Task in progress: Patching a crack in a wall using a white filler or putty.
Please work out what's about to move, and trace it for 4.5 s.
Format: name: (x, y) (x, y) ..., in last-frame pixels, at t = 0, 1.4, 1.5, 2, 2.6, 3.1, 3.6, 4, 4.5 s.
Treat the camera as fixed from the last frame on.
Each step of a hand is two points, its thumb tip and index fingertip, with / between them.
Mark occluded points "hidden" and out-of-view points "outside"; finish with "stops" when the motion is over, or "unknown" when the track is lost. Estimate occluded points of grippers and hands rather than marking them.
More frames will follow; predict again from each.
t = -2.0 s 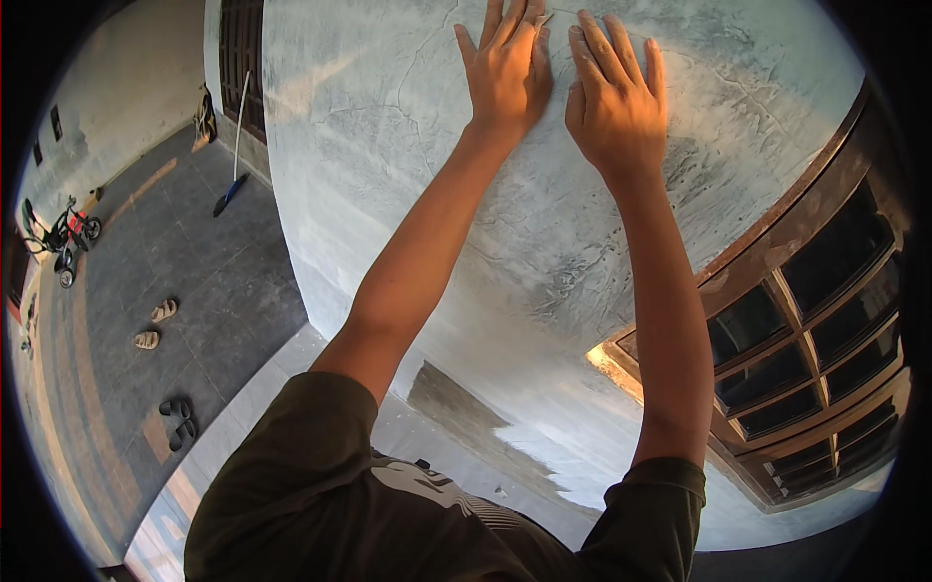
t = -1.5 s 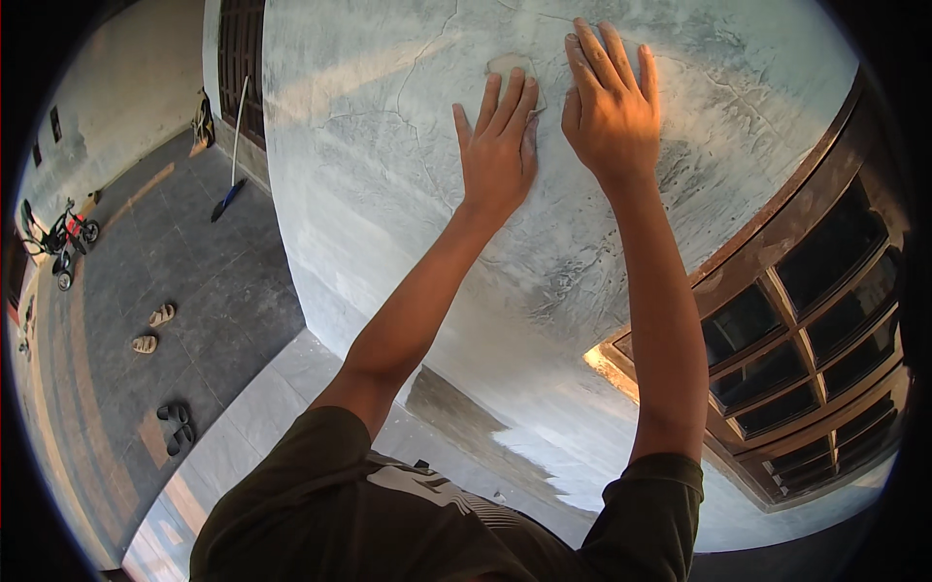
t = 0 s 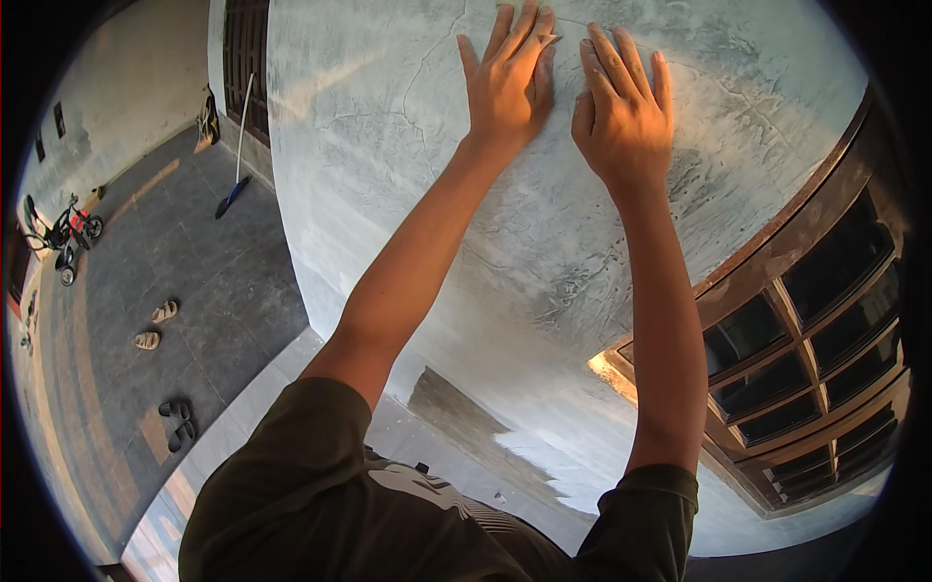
small pale piece of sandpaper: (530, 26) (528, 32) (522, 54) (524, 87) (524, 66) (519, 114) (517, 91) (522, 49) (521, 70)
left hand: (542, 73)/(550, 32) (542, 78)/(546, 36) (543, 102)/(549, 61) (536, 117)/(544, 79) (542, 101)/(548, 61) (523, 152)/(537, 114) (510, 126)/(533, 96) (522, 97)/(545, 62) (524, 102)/(542, 70)

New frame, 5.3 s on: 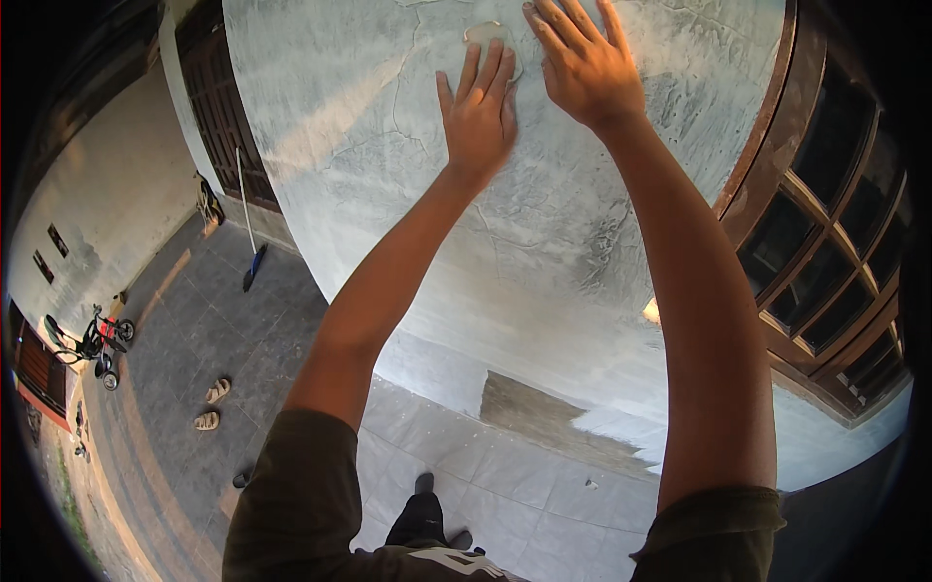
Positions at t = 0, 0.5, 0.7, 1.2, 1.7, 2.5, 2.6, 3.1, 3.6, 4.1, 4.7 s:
small pale piece of sandpaper: (488, 45) (493, 53) (485, 21) (508, 70) (477, 12) (494, 32) (492, 34) (498, 15) (489, 39) (490, 16) (491, 16)
left hand: (508, 79)/(510, 43) (510, 90)/(514, 55) (508, 64)/(509, 28) (519, 99)/(522, 66) (497, 50)/(500, 17) (512, 61)/(510, 27) (518, 71)/(514, 35) (518, 53)/(519, 18) (510, 77)/(510, 41) (506, 42)/(498, 9) (513, 52)/(504, 14)

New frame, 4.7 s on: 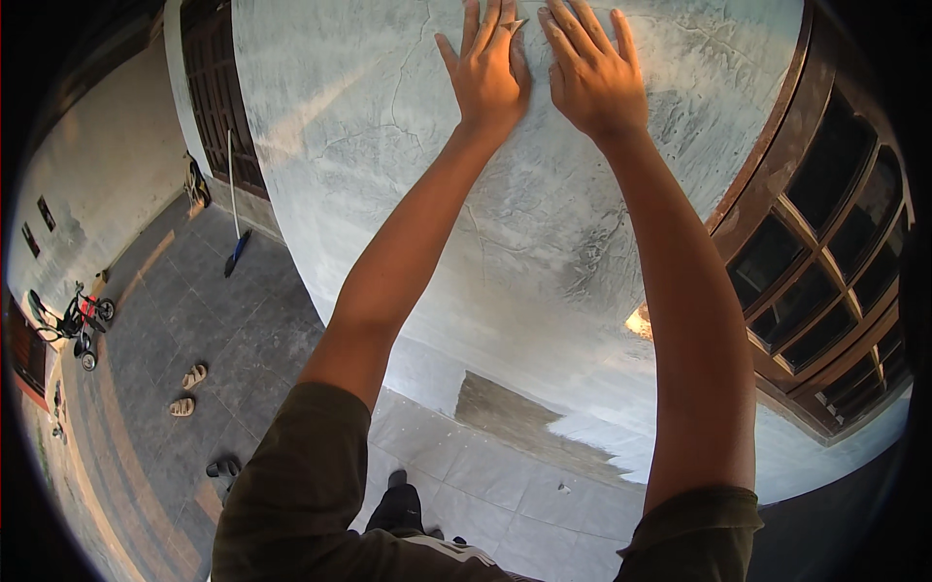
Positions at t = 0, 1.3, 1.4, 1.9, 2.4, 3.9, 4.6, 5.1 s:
small pale piece of sandpaper: (502, 15) (489, 39) (503, 21) (488, 37) (505, 92) (480, 76) (487, 77) (454, 60)
left hand: (519, 53)/(516, 14) (522, 78)/(512, 38) (519, 50)/(508, 10) (526, 80)/(511, 40) (540, 115)/(515, 80) (515, 99)/(492, 68) (524, 99)/(501, 71) (507, 87)/(482, 58)
right hand: (563, 50)/(552, 8) (568, 52)/(555, 19) (568, 50)/(555, 18) (570, 54)/(553, 22) (569, 61)/(539, 28) (560, 65)/(534, 34) stops

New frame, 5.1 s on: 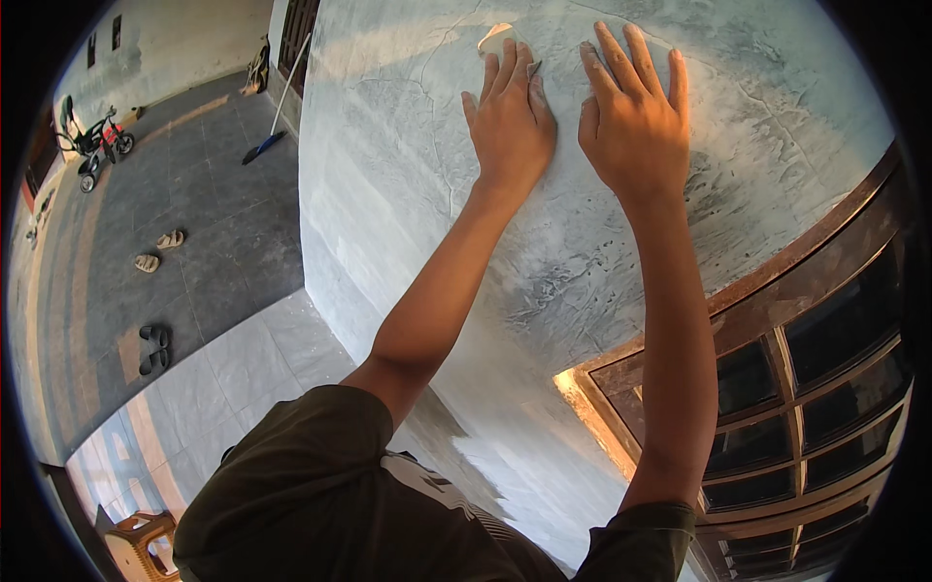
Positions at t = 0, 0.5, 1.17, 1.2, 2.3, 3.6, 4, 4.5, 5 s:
small pale piece of sandpaper: (502, 48) (539, 90) (536, 85) (523, 67) (490, 49) (507, 60) (488, 41) (542, 86) (491, 36)
left hand: (543, 93)/(532, 57) (552, 120)/(546, 79) (552, 113)/(544, 75) (544, 104)/(536, 68) (525, 88)/(516, 53) (536, 104)/(531, 68) (522, 80)/(514, 47) (554, 119)/(552, 79) (521, 79)/(518, 48)

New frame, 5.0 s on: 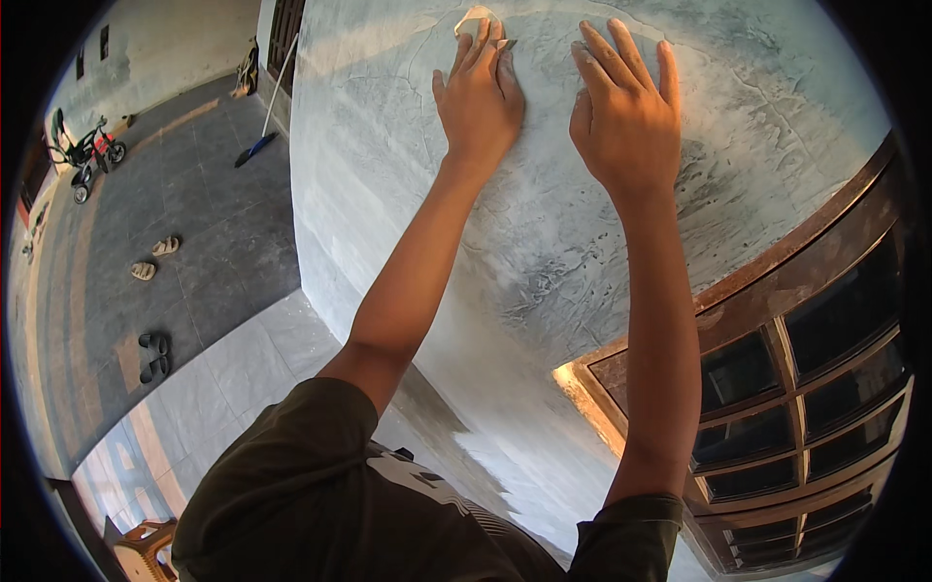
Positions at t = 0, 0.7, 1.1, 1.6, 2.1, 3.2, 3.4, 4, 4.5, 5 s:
small pale piece of sandpaper: (479, 31) (470, 36) (490, 43) (537, 84) (497, 40) (523, 53) (538, 31) (557, 68) (574, 38) (592, 45)
left hand: (511, 73)/(507, 41) (515, 81)/(508, 47) (520, 89)/(514, 49) (551, 123)/(550, 82) (529, 90)/(521, 50) (540, 99)/(544, 59) (553, 87)/(563, 45) (545, 116)/(573, 81) (514, 59)/(548, 24) (528, 55)/(560, 28)

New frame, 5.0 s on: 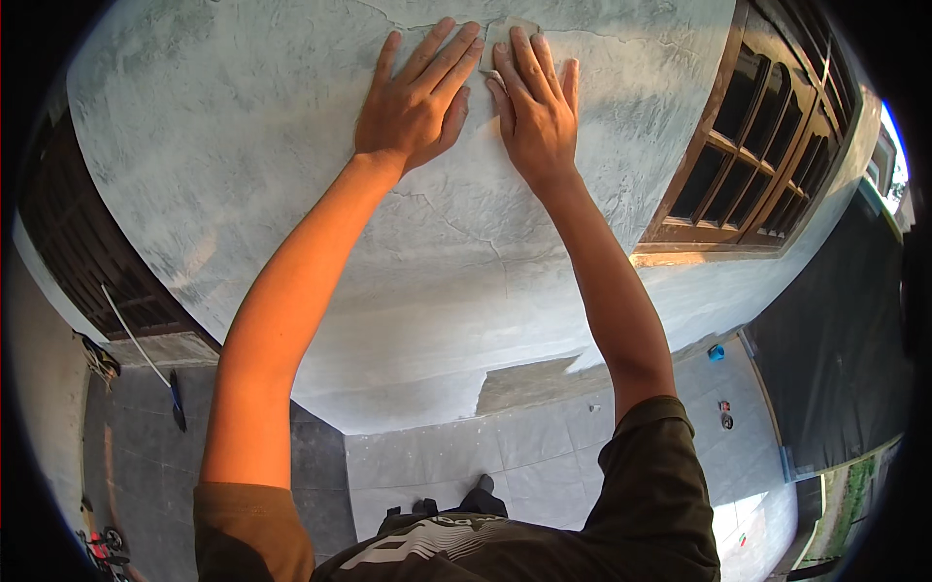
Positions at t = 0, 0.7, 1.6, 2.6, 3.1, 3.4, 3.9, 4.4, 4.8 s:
small pale piece of sandpaper: (511, 47) (518, 51) (514, 77) (515, 63) (520, 74) (518, 57) (502, 93) (519, 51) (499, 99)
right hand: (492, 97)/(494, 64) (486, 98)/(489, 68) (488, 117)/(490, 87) (486, 108)/(492, 78) (498, 101)/(501, 71) (491, 101)/(494, 71) (484, 122)/(486, 88) (488, 94)/(497, 61) (482, 125)/(484, 95)

